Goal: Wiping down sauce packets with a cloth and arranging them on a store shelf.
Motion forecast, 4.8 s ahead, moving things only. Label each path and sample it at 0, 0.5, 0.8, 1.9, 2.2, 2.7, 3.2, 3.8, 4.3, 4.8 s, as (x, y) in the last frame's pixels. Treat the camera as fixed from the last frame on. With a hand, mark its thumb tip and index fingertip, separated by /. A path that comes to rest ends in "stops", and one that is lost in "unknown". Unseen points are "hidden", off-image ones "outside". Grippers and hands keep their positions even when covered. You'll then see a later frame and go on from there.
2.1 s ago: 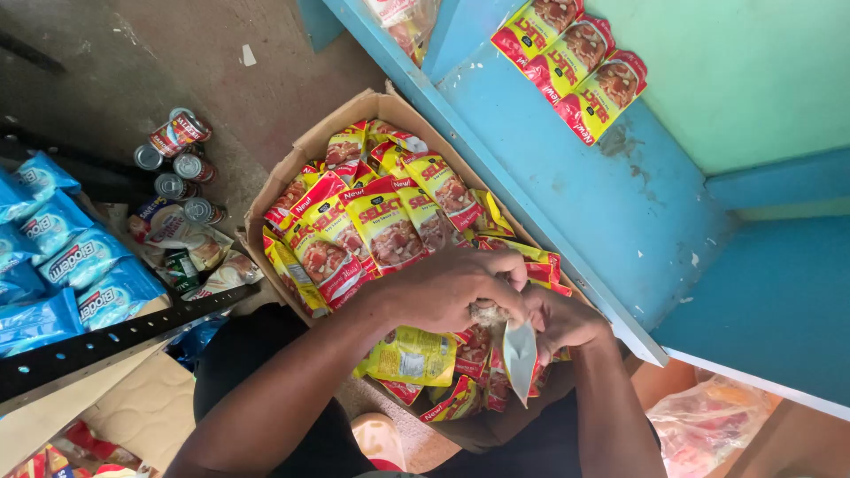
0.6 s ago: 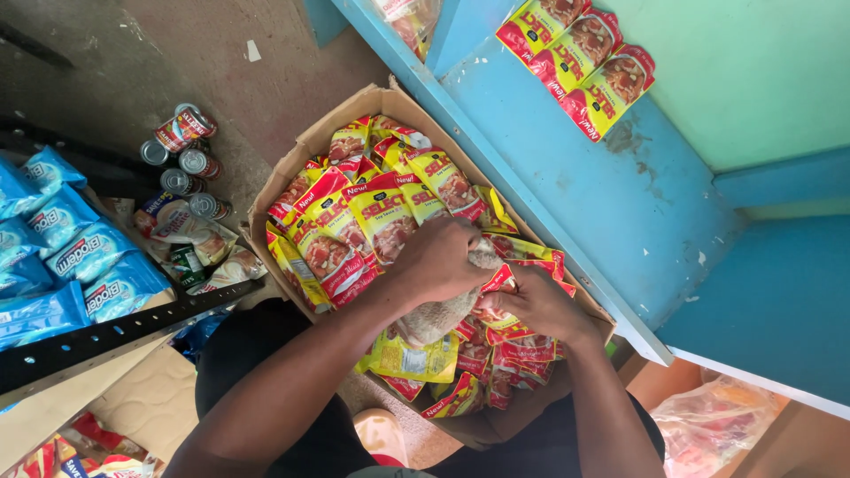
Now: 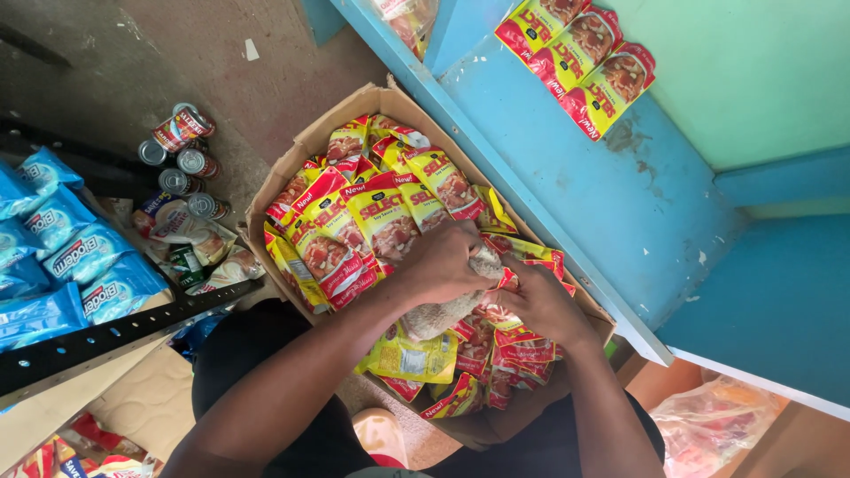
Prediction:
striped beige cloth: (445, 305) (449, 305) (449, 308) (401, 247) stops
yellow and red soy sauce packet: (497, 303) (495, 308) (497, 310) (561, 251) (543, 247) (564, 239) (549, 256) (565, 253) (515, 245) (625, 220)
left hand: (491, 285)/(478, 265) (489, 282)/(477, 258) (489, 286)/(492, 259) (535, 298)/(535, 261) (520, 258)/(523, 252) (513, 247)/(508, 252) (510, 239)/(503, 262) (528, 275)/(525, 258) (526, 241)/(531, 229) (620, 228)/(611, 218)
right hand: (487, 295)/(493, 276) (482, 304)/(484, 282) (477, 310)/(484, 283) (623, 237)/(581, 213) (590, 228)/(576, 223) (622, 225)/(610, 226) (601, 223)/(585, 230) (629, 219)/(610, 229) (530, 226)/(512, 223) (652, 203)/(630, 189)

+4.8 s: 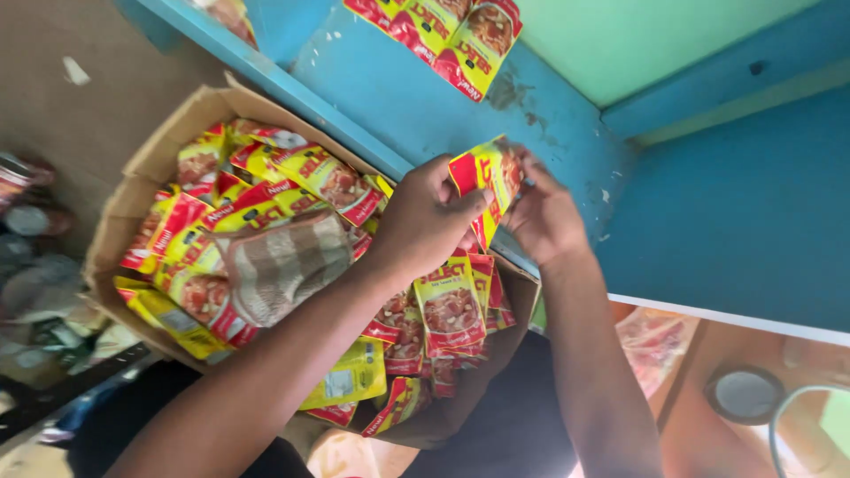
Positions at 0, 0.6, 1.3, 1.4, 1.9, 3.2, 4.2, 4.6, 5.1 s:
striped beige cloth: (283, 266) (283, 266) (283, 266) (283, 266) (283, 266) (283, 266) (322, 269) (240, 188) (347, 219)
yellow and red soy sauce packet: (487, 186) (531, 105) (519, 101) (523, 103) (528, 100) (514, 96) stops
left hand: (490, 194)/(483, 185) (511, 131)/(500, 122) (534, 151)/(535, 144) (551, 162)/(559, 151) (509, 177)/(506, 148) (397, 169)/(392, 146) (320, 237)/(304, 216) (151, 136)/(184, 133) (320, 172)/(338, 164)
right hand: (528, 158)/(506, 148) (554, 87)/(562, 67) (523, 102)/(541, 64) (518, 101)/(542, 59) (534, 96)/(550, 63) (468, 247)/(483, 260) (533, 299)/(519, 292) (467, 313)/(483, 292) (457, 322)/(448, 297)

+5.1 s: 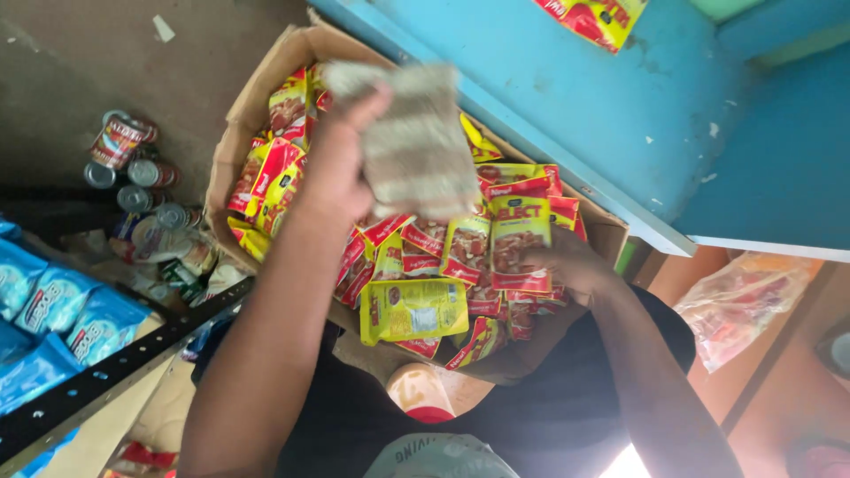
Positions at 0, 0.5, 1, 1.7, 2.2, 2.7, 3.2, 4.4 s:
striped beige cloth: (409, 139) (469, 184) (519, 211) (486, 170) (456, 174) (488, 212) (433, 158) (453, 182)
yellow and red soy sauce packet: (519, 236) (509, 168) (483, 151) (496, 175) (474, 198) (476, 165) (464, 208) (498, 164)
left hand: (380, 87)/(398, 80) (456, 155)/(404, 114) (526, 217)/(514, 163) (507, 194)/(492, 151) (456, 159)/(447, 136) (497, 205)/(494, 182) (438, 129)/(424, 113) (478, 171)/(477, 125)
right hand: (521, 262)/(511, 237) (519, 179)/(485, 169) (532, 172)/(493, 158) (529, 169)/(470, 165) (507, 176)/(471, 155) (530, 164)/(475, 170) (484, 219)/(467, 211) (538, 188)/(495, 157)

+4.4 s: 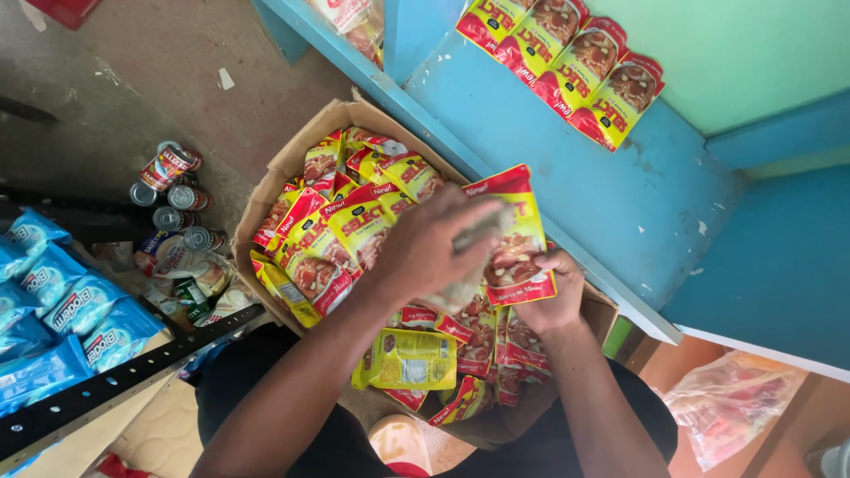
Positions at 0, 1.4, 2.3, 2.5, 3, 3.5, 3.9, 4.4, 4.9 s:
striped beige cloth: (471, 252) (461, 290) (474, 257) (438, 228) (455, 254) (464, 257) (476, 267) (475, 252) (466, 267)
yellow and red soy sauce packet: (513, 236) (499, 256) (518, 226) (526, 219) (528, 213) (503, 249) (511, 243) (508, 244) (514, 238)
left hand: (493, 242)/(497, 203) (491, 285)/(506, 271) (494, 231)/(506, 213) (440, 182)/(446, 165) (467, 217)/(469, 194) (476, 225)/(476, 196) (489, 244)/(493, 217) (479, 225)/(480, 201) (436, 303)/(430, 256)
right hand: (547, 263)/(510, 229) (522, 245)/(493, 238) (539, 237)/(519, 221) (559, 241)/(529, 204) (529, 243)/(524, 203) (502, 262)/(500, 220) (502, 253)/(498, 220) (497, 253)/(490, 222) (506, 240)/(486, 229)

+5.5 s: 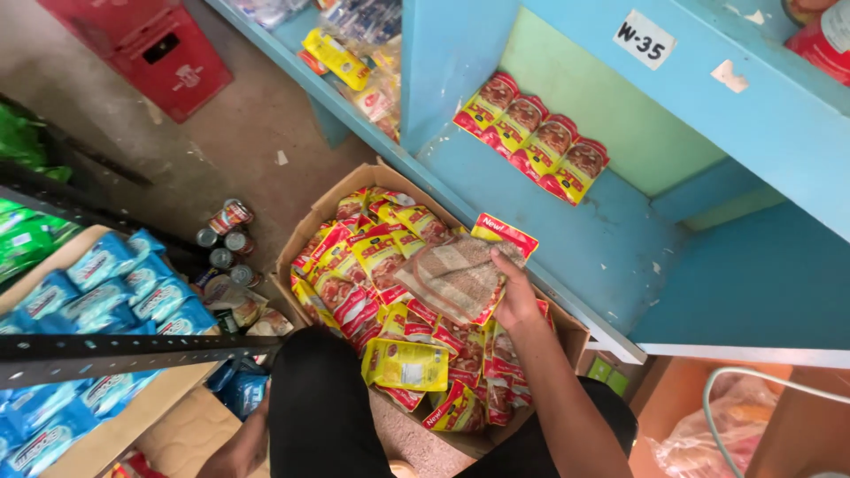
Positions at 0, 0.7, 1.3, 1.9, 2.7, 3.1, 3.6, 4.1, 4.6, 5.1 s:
striped beige cloth: (456, 276) (459, 274) (452, 276) (479, 263) (476, 231) (433, 203) (490, 269) (481, 263) (480, 261) (473, 261)
yellow and red soy sauce packet: (499, 252) (503, 249) (501, 249) (498, 245) (502, 256) (487, 265) (511, 253) (492, 256) (494, 254) (539, 250)
left hand: (291, 369)/(310, 369) (278, 406)/(307, 404) (287, 409)/(291, 399) (476, 280)/(481, 257) (471, 239)/(462, 218) (444, 209)/(437, 194) (480, 297)/(494, 278) (476, 286)/(484, 273) (481, 281)/(483, 271) (477, 265)/(485, 250)
right hand: (496, 250)/(475, 246) (499, 247)/(481, 242) (495, 249)/(477, 245) (490, 246)/(483, 239) (524, 240)/(493, 233) (517, 241)/(488, 236) (543, 240)/(505, 235) (517, 246)/(478, 245) (519, 252)/(485, 246) (547, 237)/(534, 229)

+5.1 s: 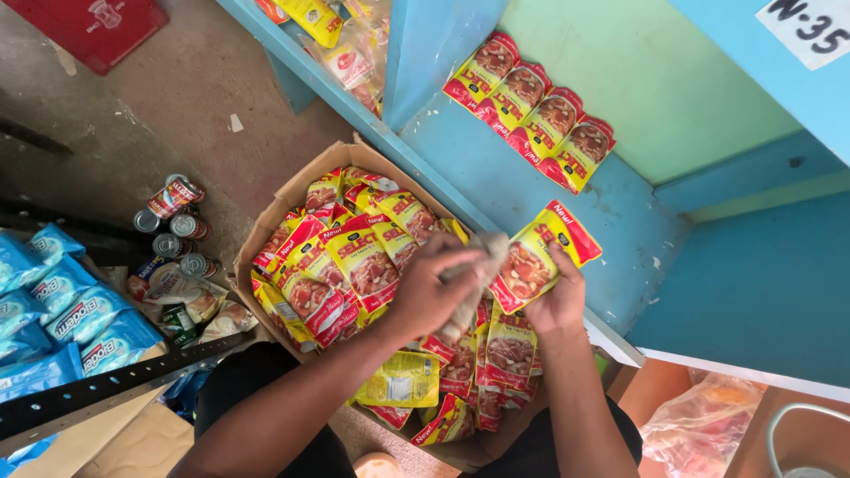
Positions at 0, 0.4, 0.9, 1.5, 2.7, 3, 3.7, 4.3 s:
striped beige cloth: (474, 276) (479, 270) (450, 264) (456, 231) (430, 254) (454, 294) (457, 289) (465, 271)
yellow and red soy sauce packet: (543, 256) (532, 264) (517, 251) (458, 297) (467, 281) (508, 261) (508, 266) (484, 239)
left hand: (479, 281)/(487, 263) (490, 286)/(486, 250) (462, 254)/(452, 228) (461, 254)/(461, 233) (439, 227)/(440, 217) (468, 246)/(480, 245) (489, 286)/(488, 250) (479, 270)/(475, 236)
right hand: (554, 243)/(539, 232) (539, 254)/(525, 237) (518, 255)/(508, 240) (505, 258)/(460, 254) (486, 265)/(469, 257) (523, 248)/(502, 241) (536, 253)/(521, 237) (518, 248)/(483, 238)

